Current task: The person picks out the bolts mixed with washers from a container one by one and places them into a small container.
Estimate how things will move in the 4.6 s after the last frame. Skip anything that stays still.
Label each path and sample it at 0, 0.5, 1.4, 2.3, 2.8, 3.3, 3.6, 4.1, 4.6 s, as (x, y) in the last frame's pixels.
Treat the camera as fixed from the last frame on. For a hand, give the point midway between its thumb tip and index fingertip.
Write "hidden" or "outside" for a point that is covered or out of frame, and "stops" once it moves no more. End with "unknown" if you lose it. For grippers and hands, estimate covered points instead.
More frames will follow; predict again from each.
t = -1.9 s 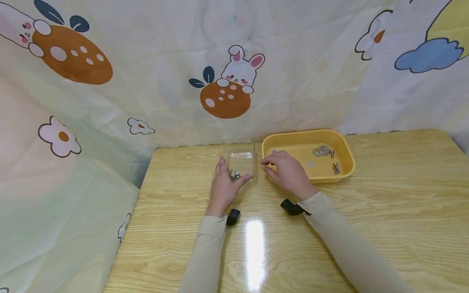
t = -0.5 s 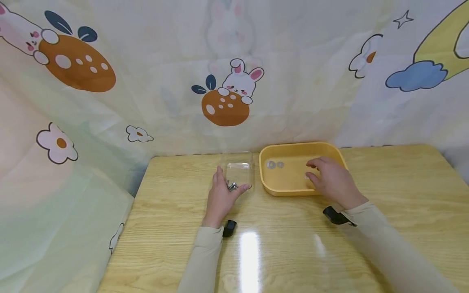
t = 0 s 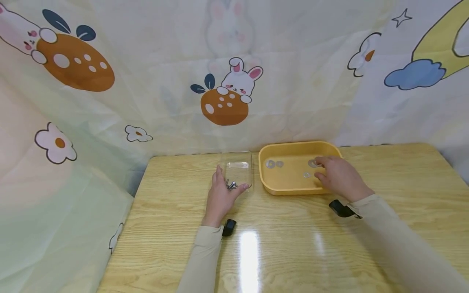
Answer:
right hand: (318, 170) (324, 174) (327, 174) (330, 175) (326, 175) (318, 175) (315, 173) (308, 172) (302, 171)

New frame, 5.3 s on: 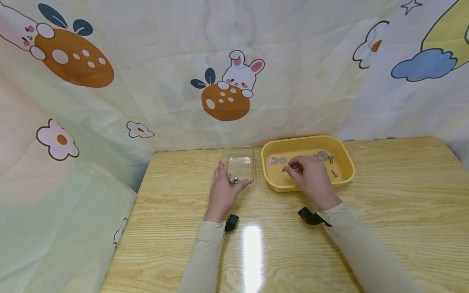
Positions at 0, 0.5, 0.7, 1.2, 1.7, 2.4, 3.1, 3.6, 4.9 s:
silver bolt: (294, 166) (283, 167) (278, 167) (266, 168) (261, 168) (255, 169) (254, 170) (253, 171) (235, 175)
right hand: (289, 169) (276, 169) (272, 169) (261, 169) (255, 169) (250, 171) (249, 173) (248, 174) (269, 169)

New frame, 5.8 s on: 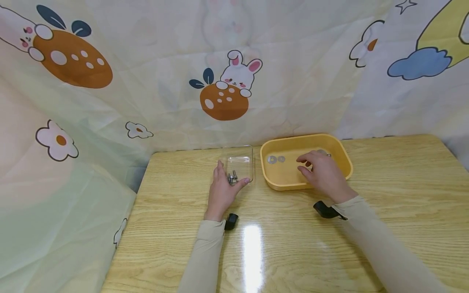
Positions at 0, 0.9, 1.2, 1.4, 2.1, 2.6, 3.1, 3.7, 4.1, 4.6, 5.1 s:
right hand: (301, 166) (324, 164) (325, 163) (325, 164) (331, 166) (332, 168) (330, 168) (330, 169) (326, 165) (324, 165) (318, 166)

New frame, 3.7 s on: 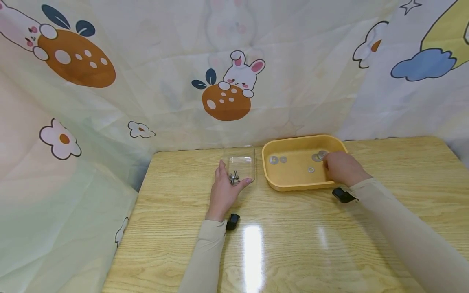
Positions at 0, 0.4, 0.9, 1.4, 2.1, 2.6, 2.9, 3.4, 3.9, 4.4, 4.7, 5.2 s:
thin dark bolt: hidden (327, 165) (324, 162) (318, 163) (307, 164) (296, 165) (288, 165) (275, 167) (264, 168) (255, 169) (252, 170) (251, 171)
right hand: (332, 170) (328, 166) (326, 166) (320, 167) (308, 167) (295, 167) (287, 168) (274, 169) (262, 170) (252, 171) stops

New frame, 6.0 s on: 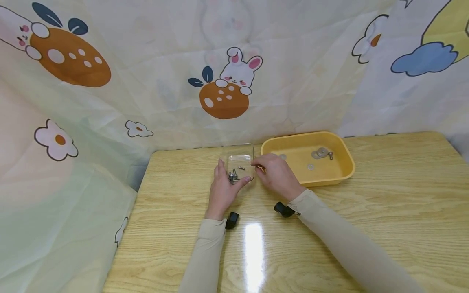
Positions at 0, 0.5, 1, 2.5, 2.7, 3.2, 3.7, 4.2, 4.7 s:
short silver bolt: (331, 155) (331, 155) (331, 155) hidden hidden hidden hidden (322, 156) (319, 154)
right hand: (255, 166) (276, 163) (294, 158) (325, 163) (325, 163) (332, 164) (329, 164) (326, 158) (324, 156)

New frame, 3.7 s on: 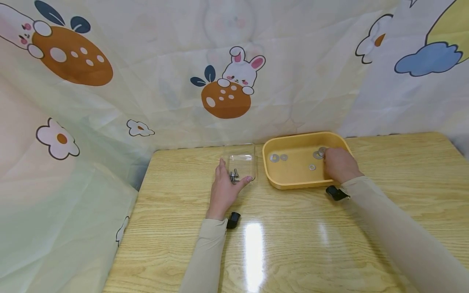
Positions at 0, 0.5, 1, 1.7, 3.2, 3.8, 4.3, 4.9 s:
short silver bolt: hidden (324, 156) (321, 155) (309, 157) (277, 161) (262, 162) (254, 165) (250, 169)
right hand: (331, 164) (328, 159) (326, 157) (311, 159) (276, 163) (261, 165) (253, 167) (249, 171)

